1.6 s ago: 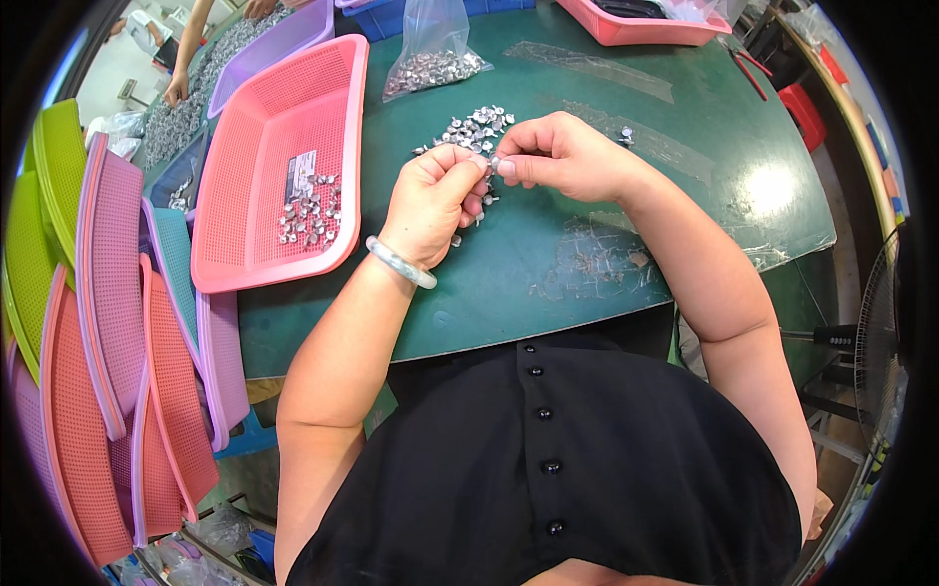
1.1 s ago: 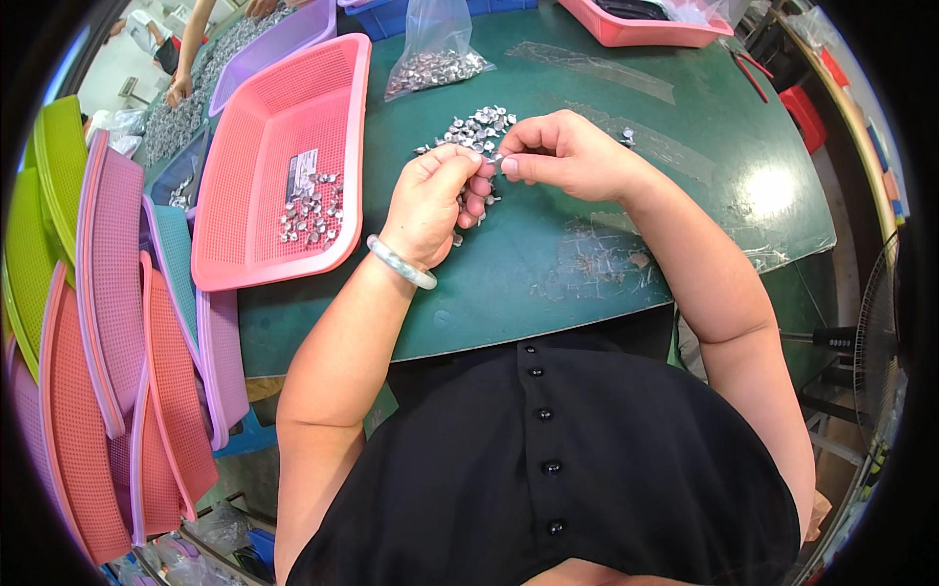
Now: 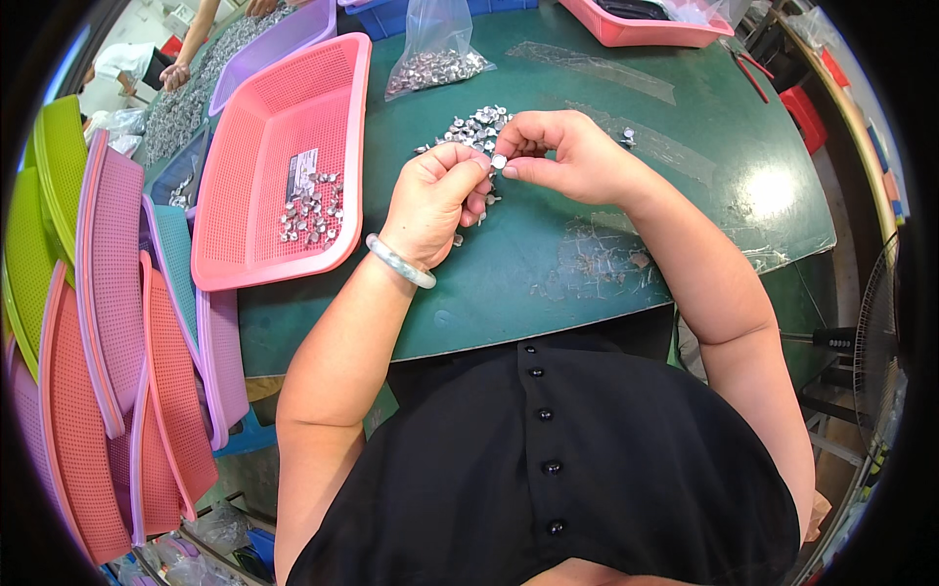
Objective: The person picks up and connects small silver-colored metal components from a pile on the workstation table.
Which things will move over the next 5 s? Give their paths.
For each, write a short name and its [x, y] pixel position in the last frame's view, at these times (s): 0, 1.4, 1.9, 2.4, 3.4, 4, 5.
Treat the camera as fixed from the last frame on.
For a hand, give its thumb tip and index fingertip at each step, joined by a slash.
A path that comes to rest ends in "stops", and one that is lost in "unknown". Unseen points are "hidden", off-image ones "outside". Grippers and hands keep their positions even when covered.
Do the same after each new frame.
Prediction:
handful of silver metal components: hidden [464, 196] [466, 200] [465, 200] [463, 194] [464, 197] [450, 168]
left hand: [483, 159]/[487, 167] [477, 156]/[485, 169] [482, 160]/[486, 167] [483, 159]/[486, 165] [472, 156]/[489, 161] [475, 160]/[488, 161] [440, 142]/[452, 138]
right hand: [512, 172]/[506, 159] [515, 168]/[502, 144] [515, 158]/[503, 144] [514, 153]/[503, 157] [513, 169]/[506, 153] [511, 172]/[504, 154] [515, 190]/[494, 177]

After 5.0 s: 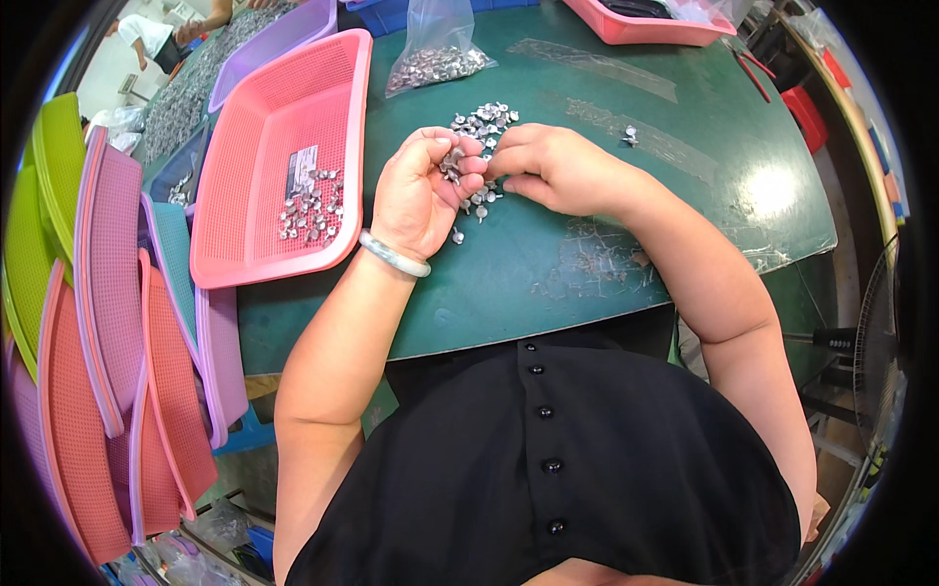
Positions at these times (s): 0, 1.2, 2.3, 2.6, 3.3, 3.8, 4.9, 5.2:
handful of silver metal components: [450, 166] [466, 191] [468, 199] [464, 189] [455, 176] [454, 170] [455, 176] [457, 178]
left hand: [440, 140]/[452, 135] [478, 155]/[486, 168] [485, 159]/[490, 167] [468, 149]/[488, 166] [458, 144]/[461, 145] [453, 143]/[463, 141] [460, 146]/[468, 146] [462, 146]/[470, 146]
right hand: [516, 187]/[495, 174] [514, 164]/[509, 150] [513, 171]/[505, 152] [515, 165]/[506, 150] [514, 172]/[502, 156] [516, 181]/[506, 170] [517, 191]/[512, 184] [515, 171]/[515, 162]

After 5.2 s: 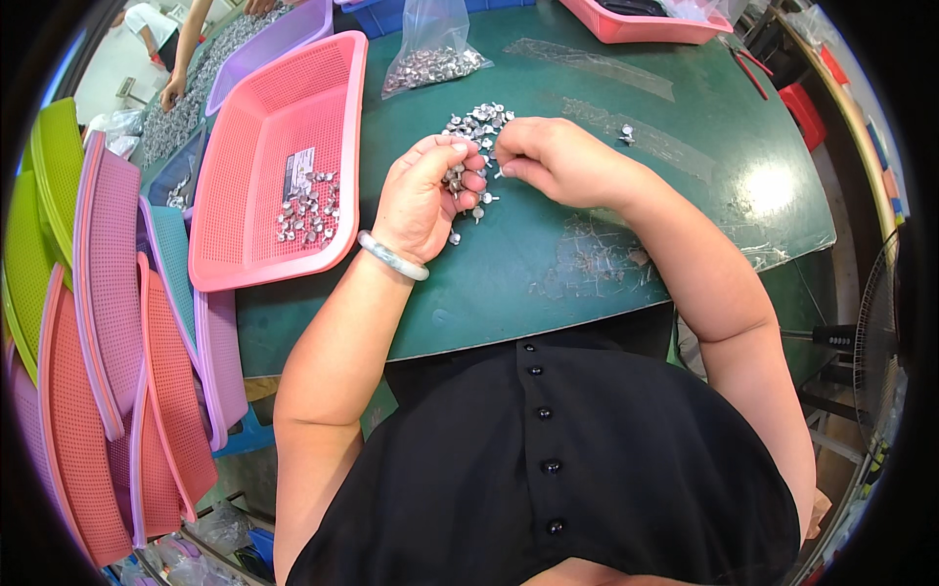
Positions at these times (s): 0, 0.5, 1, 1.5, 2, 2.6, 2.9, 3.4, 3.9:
small silver metal component: [499, 171] [498, 152] [493, 155] stops
handful of silver metal components: [453, 179] [466, 192] [464, 196] stops
left hand: [458, 146]/[466, 147] [475, 157]/[487, 165] [478, 158]/[486, 168] [476, 155]/[478, 166] [474, 156]/[478, 164] [480, 158]/[480, 161] [480, 158]/[481, 163] [482, 161]/[482, 162] [471, 157]/[471, 156]
right hand: [511, 171]/[512, 162] [513, 150]/[514, 144] [511, 154]/[508, 147] [516, 141]/[506, 135] [514, 147]/[503, 142] [509, 165]/[499, 148] stops

